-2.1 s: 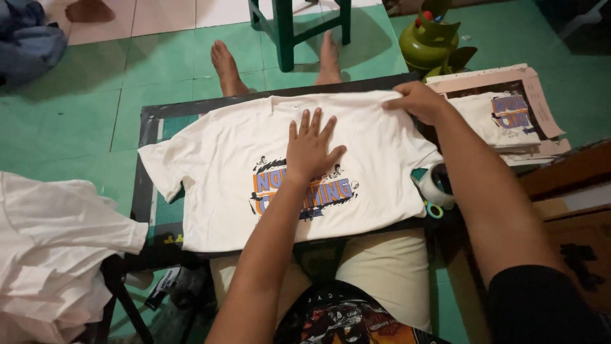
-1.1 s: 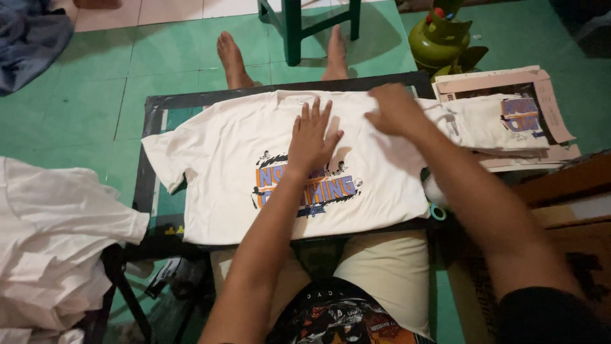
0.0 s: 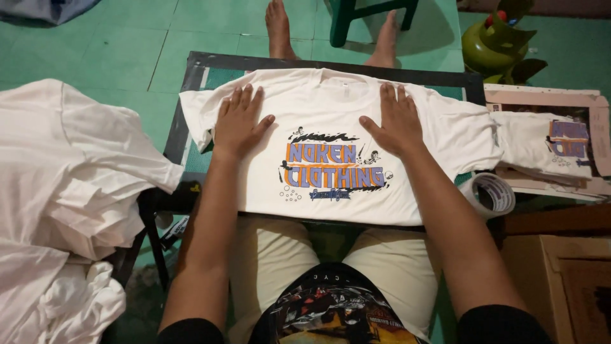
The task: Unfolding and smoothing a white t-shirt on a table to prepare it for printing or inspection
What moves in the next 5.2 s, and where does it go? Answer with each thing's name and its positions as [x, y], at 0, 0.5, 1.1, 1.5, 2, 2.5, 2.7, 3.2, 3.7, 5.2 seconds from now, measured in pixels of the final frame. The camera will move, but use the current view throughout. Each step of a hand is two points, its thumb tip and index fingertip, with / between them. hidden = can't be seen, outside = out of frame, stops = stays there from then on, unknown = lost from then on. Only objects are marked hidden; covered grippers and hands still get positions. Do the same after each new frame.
roll of clear tape: [488, 196] [488, 196] [488, 196] [488, 196] [488, 196] [488, 196] [488, 196] [488, 196] [488, 196] [483, 175]
left hand: [275, 116]/[262, 91] [219, 118]/[207, 101] [179, 109]/[173, 113] [191, 95]/[190, 94] [194, 105]/[175, 92] [186, 125]/[186, 121] [247, 117]/[233, 102] [332, 136]/[316, 106] [339, 149]/[325, 119] [367, 199]/[347, 157]
right hand: [359, 118]/[383, 89] [360, 118]/[383, 90] [361, 116]/[382, 90] [360, 117]/[382, 90] [362, 117]/[384, 91] [362, 116]/[384, 90] [362, 116]/[384, 90] [366, 113]/[384, 90] [362, 206]/[383, 163] [460, 200]/[476, 198]

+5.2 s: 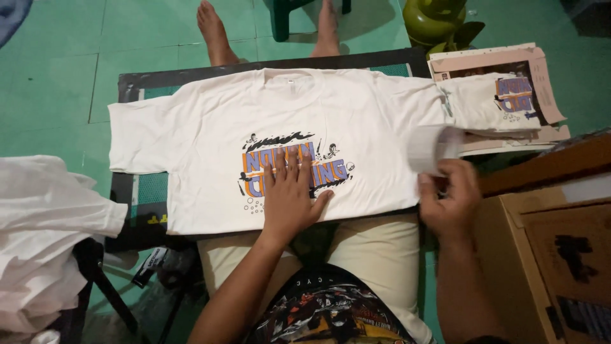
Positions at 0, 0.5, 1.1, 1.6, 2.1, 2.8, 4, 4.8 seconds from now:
roll of clear tape: [434, 149] [299, 119] [300, 120] [297, 119] [294, 106] [294, 103] [289, 126] [280, 125]
left hand: [333, 193]/[306, 154] [292, 138]/[280, 97] [298, 139]/[284, 104] [289, 133]/[278, 103] [294, 129]/[282, 101] [287, 121]/[285, 112] [292, 145]/[278, 100] [295, 142]/[260, 112]
right hand: [421, 176]/[435, 170] [301, 130]/[314, 124] [304, 130]/[314, 126] [310, 132]/[309, 125] [298, 132]/[307, 121] [300, 125]/[304, 118] [303, 142]/[296, 97] [297, 137]/[302, 114]

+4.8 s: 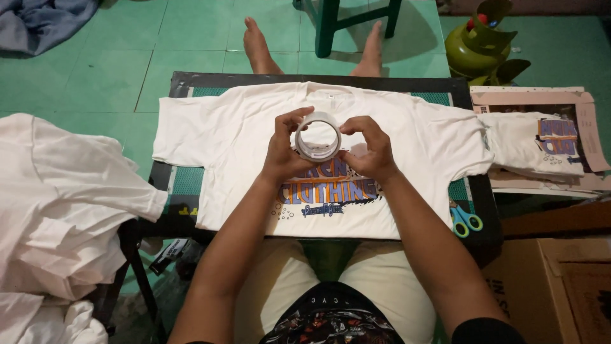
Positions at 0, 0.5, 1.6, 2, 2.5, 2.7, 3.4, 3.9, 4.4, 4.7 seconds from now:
roll of clear tape: [318, 138] [321, 144] [322, 146] [319, 139] [320, 140] [318, 138] [322, 137] [340, 152] stops
left hand: [330, 156]/[301, 122] [331, 167]/[315, 123] [327, 165]/[318, 121] [327, 161]/[314, 117] [329, 162]/[315, 118] [326, 160]/[312, 116] [333, 153]/[304, 121] [344, 178]/[332, 134] [340, 179]/[326, 140] [340, 182]/[323, 145]
right hand: [332, 151]/[341, 129] [337, 153]/[346, 140] [329, 156]/[341, 134] [334, 151]/[344, 137] [334, 153]/[343, 132] [333, 151]/[343, 133] [343, 156]/[342, 113] [352, 130]/[340, 124] [350, 131]/[337, 126] [348, 132]/[334, 128]

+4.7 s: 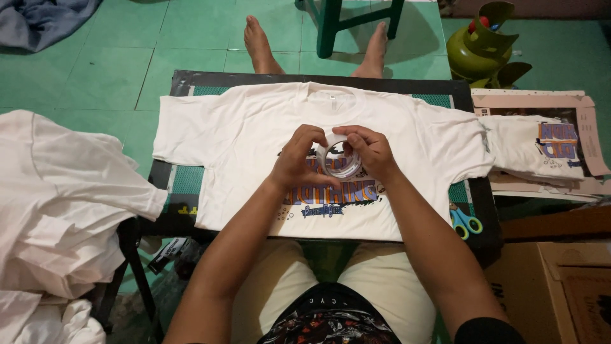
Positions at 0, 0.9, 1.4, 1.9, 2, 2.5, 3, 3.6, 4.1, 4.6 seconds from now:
left hand: [342, 184]/[325, 146] [338, 190]/[324, 139] [339, 189]/[324, 140] [340, 185]/[317, 136] stops

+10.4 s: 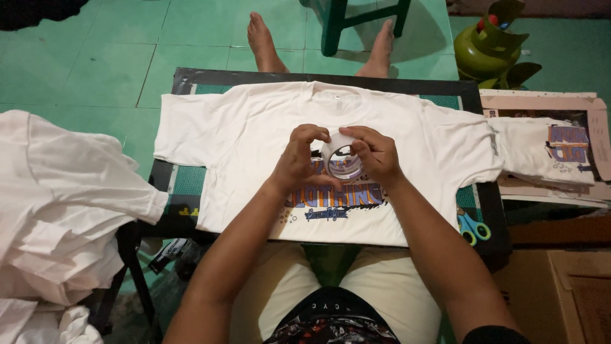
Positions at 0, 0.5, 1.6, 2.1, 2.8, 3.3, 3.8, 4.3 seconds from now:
left hand: [341, 189]/[325, 138] [341, 183]/[321, 140] [346, 180]/[335, 147] [344, 179]/[331, 144] [345, 184]/[331, 144] [345, 181]/[332, 144] [344, 184]/[332, 145] [345, 180]/[323, 141]
right hand: [355, 137]/[342, 127] [359, 137]/[344, 129] [356, 138]/[343, 132] [360, 136]/[344, 129] [356, 139]/[343, 131] [358, 135]/[344, 133] [357, 136]/[346, 143] [360, 135]/[346, 130]

